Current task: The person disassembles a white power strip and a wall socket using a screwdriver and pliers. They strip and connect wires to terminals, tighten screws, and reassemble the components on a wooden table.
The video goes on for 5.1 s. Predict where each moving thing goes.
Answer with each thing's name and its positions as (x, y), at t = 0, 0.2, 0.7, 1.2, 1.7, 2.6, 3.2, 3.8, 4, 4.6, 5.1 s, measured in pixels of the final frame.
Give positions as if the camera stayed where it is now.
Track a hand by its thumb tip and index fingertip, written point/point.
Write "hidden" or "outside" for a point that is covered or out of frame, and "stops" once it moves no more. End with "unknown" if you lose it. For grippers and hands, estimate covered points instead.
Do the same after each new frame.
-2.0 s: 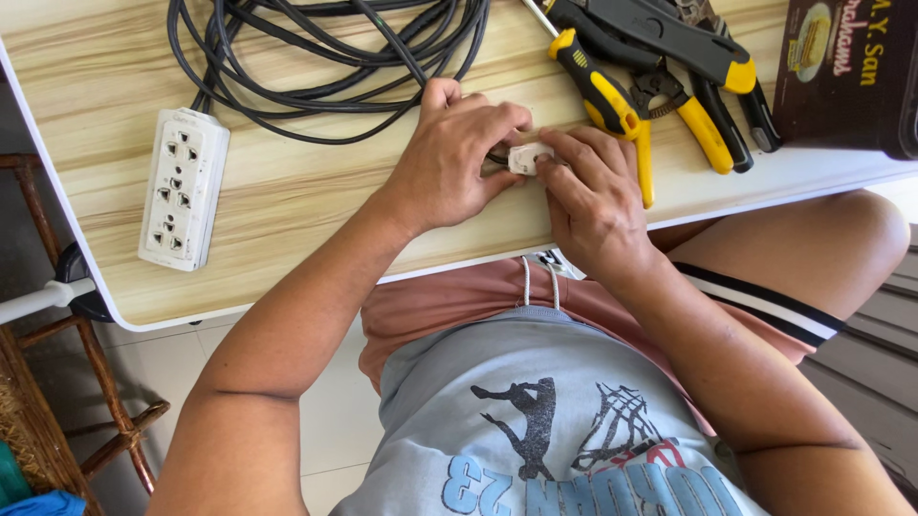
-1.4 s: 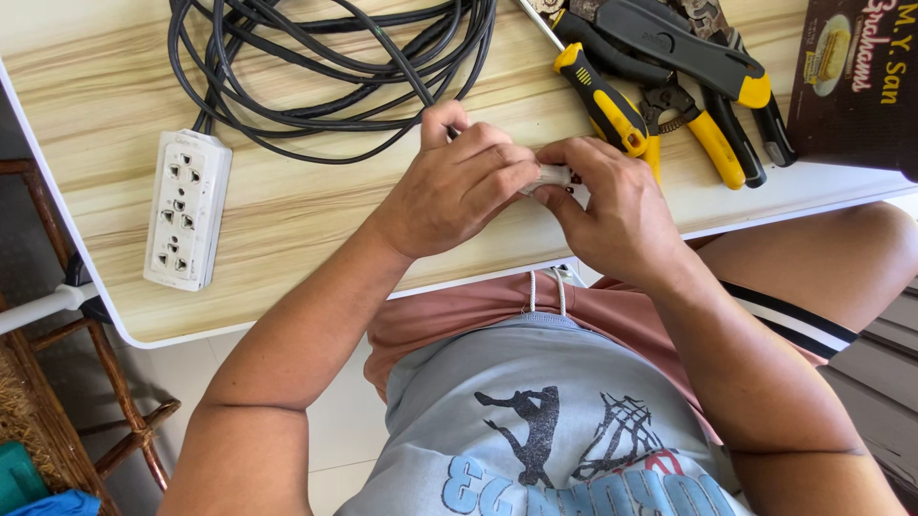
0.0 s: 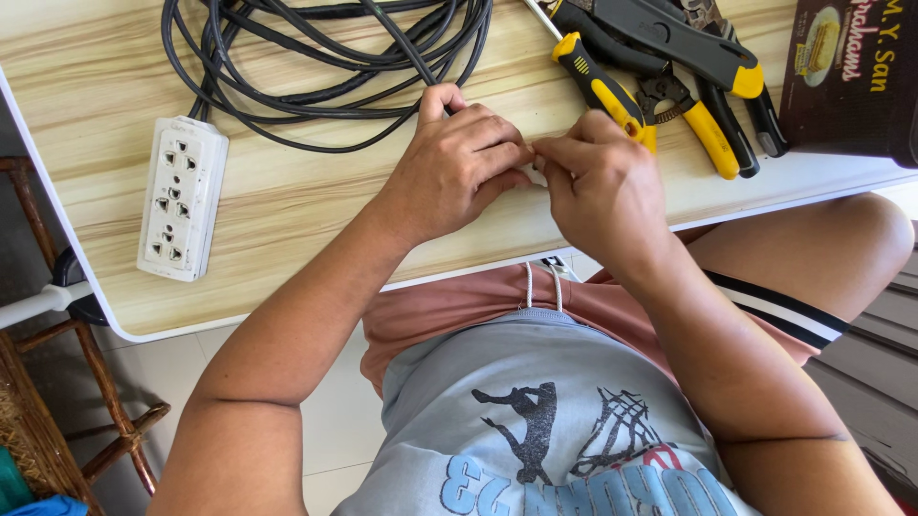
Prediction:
yellow and black screwdriver: (588, 79) (588, 79) (586, 78) (745, 43) (634, 95) (594, 120) (626, 97) (627, 130) (615, 146) (619, 147) (611, 150)
right hand: (545, 155)/(535, 141) (544, 162)/(536, 149) (591, 124)/(616, 79) (867, 53)/outside (673, 130)/(701, 55) (570, 163)/(578, 54) (590, 143)/(597, 8) (595, 167)/(617, 14) (598, 164)/(642, 10) (587, 191)/(649, 77) (595, 185)/(610, 80)

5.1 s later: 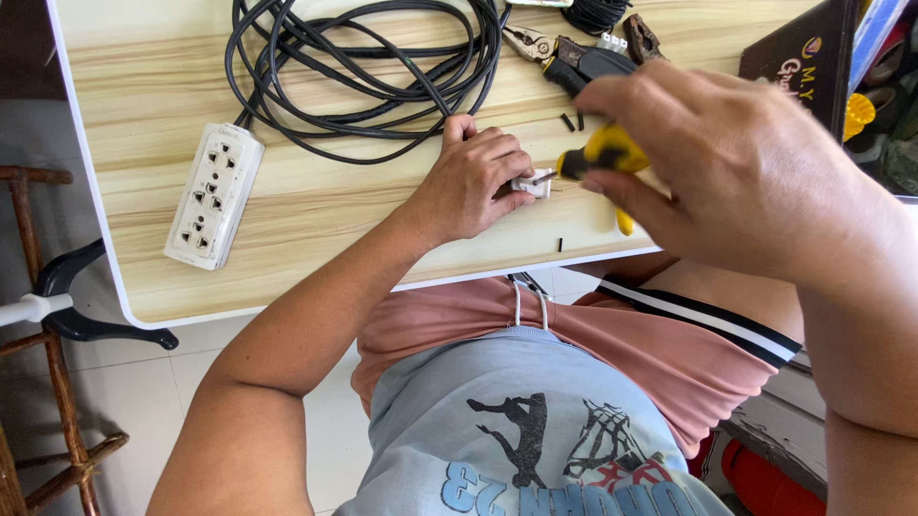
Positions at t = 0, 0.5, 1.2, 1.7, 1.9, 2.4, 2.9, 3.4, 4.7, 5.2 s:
white two-prong plug on black cord: (532, 183) (532, 182) (533, 191) (532, 189) (531, 190) (531, 168) (531, 153) (479, 164) (437, 49) (437, 49)
yellow and black screwdriver: (602, 155) (603, 121) (595, 133) (622, 128) (625, 122) (659, 104) (787, 103) (605, 175) (583, 150) (584, 140)
cream double wall socket: outside outside outside outside outside outside outside outside outside (653, 17)
left hand: (531, 203)/(524, 179) (531, 202)/(523, 175) (530, 208)/(530, 184) (531, 212)/(532, 175) (529, 213)/(529, 178) (533, 196)/(526, 154) (530, 179)/(512, 143) (475, 184)/(460, 135) (567, 25)/outside (479, 18)/(522, 31)
right hand: (590, 184)/(601, 104) (595, 163)/(648, 80) (583, 188)/(653, 134) (609, 185)/(612, 124) (596, 195)/(634, 136) (643, 147)/(706, 110) (793, 158)/(797, 154) (591, 210)/(623, 185) (539, 194)/(560, 158) (547, 186)/(567, 142)

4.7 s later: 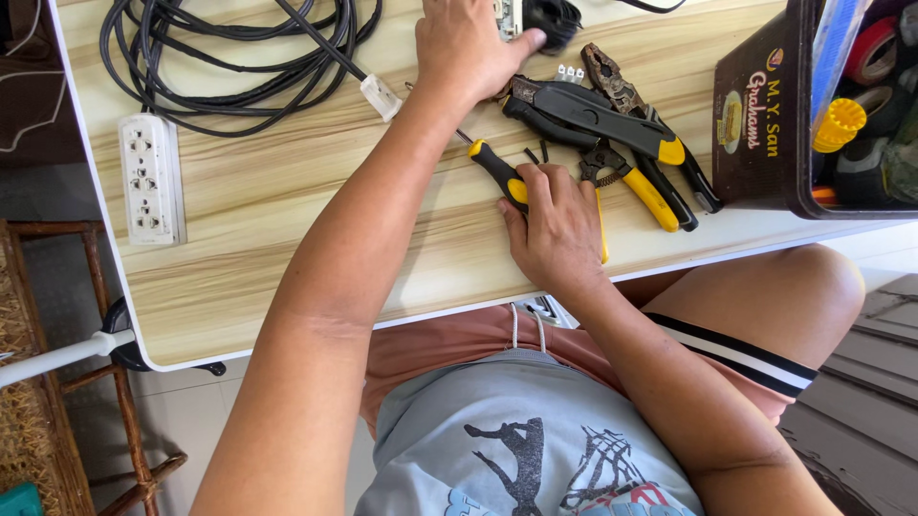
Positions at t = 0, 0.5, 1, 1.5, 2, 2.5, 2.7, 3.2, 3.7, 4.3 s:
yellow and black screwdriver: (498, 169) (494, 159) (438, 193) stops
cream double wall socket: (505, 14) (452, 67) (451, 140) (475, 163) (448, 130) (452, 127) (446, 131) (439, 139) (447, 140) (460, 150)
left hand: (526, 38)/outside (415, 47)/(466, 52) (419, 124)/(471, 144) (446, 179)/(487, 176) (433, 172)/(478, 154) (453, 164)/(470, 131) (433, 159)/(470, 138) (415, 131)/(488, 135) (457, 143)/(450, 130) (484, 155)/(460, 108)
right hand: (503, 205)/(520, 169) (510, 197)/(525, 154) (526, 192)/(542, 135) (532, 158)/(530, 143) (490, 179)/(505, 160) (469, 161)/(479, 144) (472, 162)/(472, 143) (484, 150)/(481, 111) (505, 148)/(488, 99) (525, 138)/(499, 125)

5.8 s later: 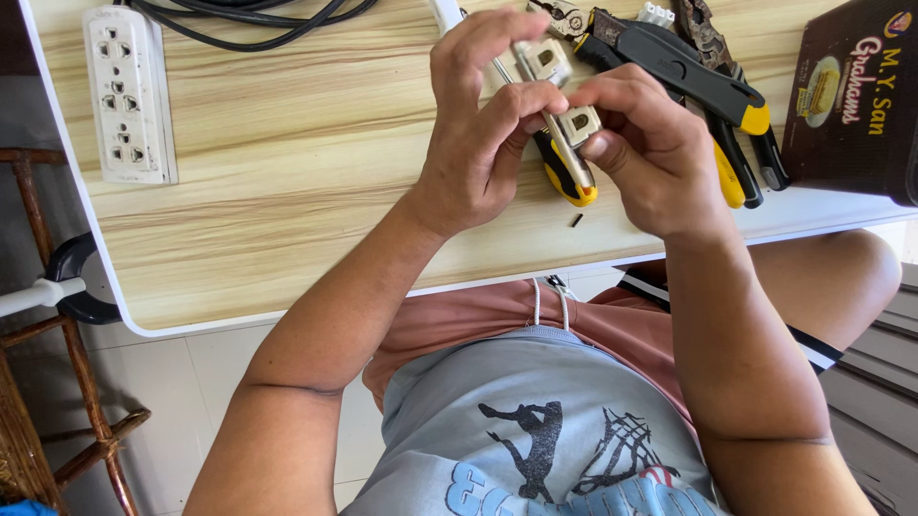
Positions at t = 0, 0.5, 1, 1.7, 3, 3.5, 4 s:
cream double wall socket: (556, 103) (564, 102) (579, 149) (583, 126) (563, 119) stops
left hand: (543, 111)/(554, 109) (547, 111)/(563, 108) (567, 132)/(555, 112) (559, 97)/(544, 105) (521, 77)/(523, 116) (514, 74)/(523, 113) (513, 74)/(522, 114)
right hand: (581, 137)/(576, 110) (576, 145)/(579, 115) (609, 140)/(576, 121) (657, 71)/(593, 86) (611, 99)/(576, 74) (610, 105)/(579, 84) (611, 102)/(577, 82)

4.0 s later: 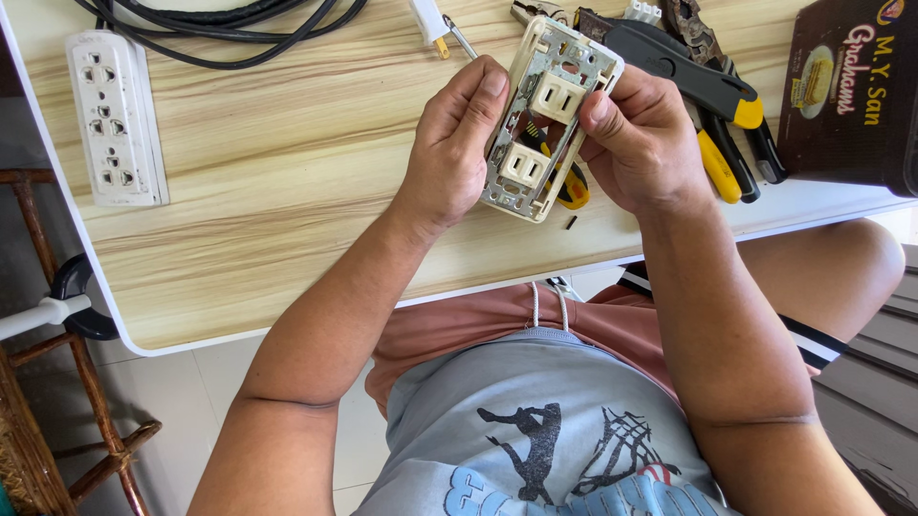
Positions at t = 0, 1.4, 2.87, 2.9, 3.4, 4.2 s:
cream double wall socket: (548, 120) (570, 115) (567, 124) (567, 124) (567, 102) (520, 115)
left hand: (496, 76)/(508, 117) (539, 110)/(529, 120) (536, 118)/(528, 126) (535, 118)/(528, 125) (500, 144)/(508, 65) (476, 142)/(488, 58)
right hand: (598, 102)/(563, 81) (577, 102)/(561, 78) (577, 117)/(562, 94) (574, 120)/(561, 90) (585, 94)/(568, 54) (571, 86)/(539, 77)

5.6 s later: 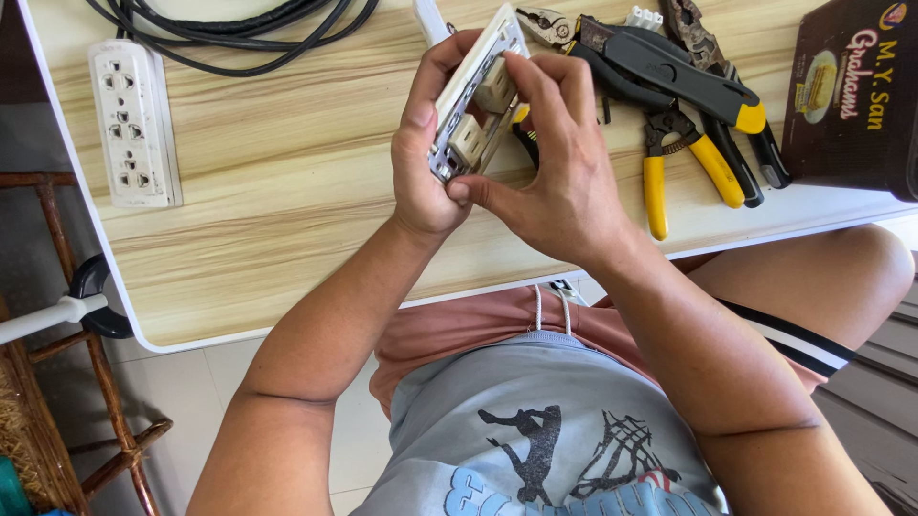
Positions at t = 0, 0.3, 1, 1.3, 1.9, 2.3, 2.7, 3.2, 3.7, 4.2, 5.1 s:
cream double wall socket: (478, 97) (487, 84) (490, 107) (515, 120) (520, 114) (552, 113) (544, 112) (525, 98) (523, 75) (538, 75) (530, 79)
left hand: (422, 105)/(484, 48) (473, 156)/(490, 50) (479, 127)/(460, 56) (500, 147)/(484, 68) (560, 181)/(525, 112) (583, 180)/(555, 122) (578, 169)/(555, 125) (537, 137)/(536, 113) (516, 132)/(499, 86) (519, 124)/(503, 56) (492, 102)/(510, 55)
right hand: (459, 192)/(517, 58) (481, 166)/(514, 57) (531, 98)/(473, 28) (580, 85)/(500, 65) (633, 121)/(545, 137) (663, 92)/(573, 140) (668, 80)/(573, 139) (634, 94)/(560, 97) (526, 188)/(551, 149) (507, 182)/(533, 150) (511, 140)/(561, 83)

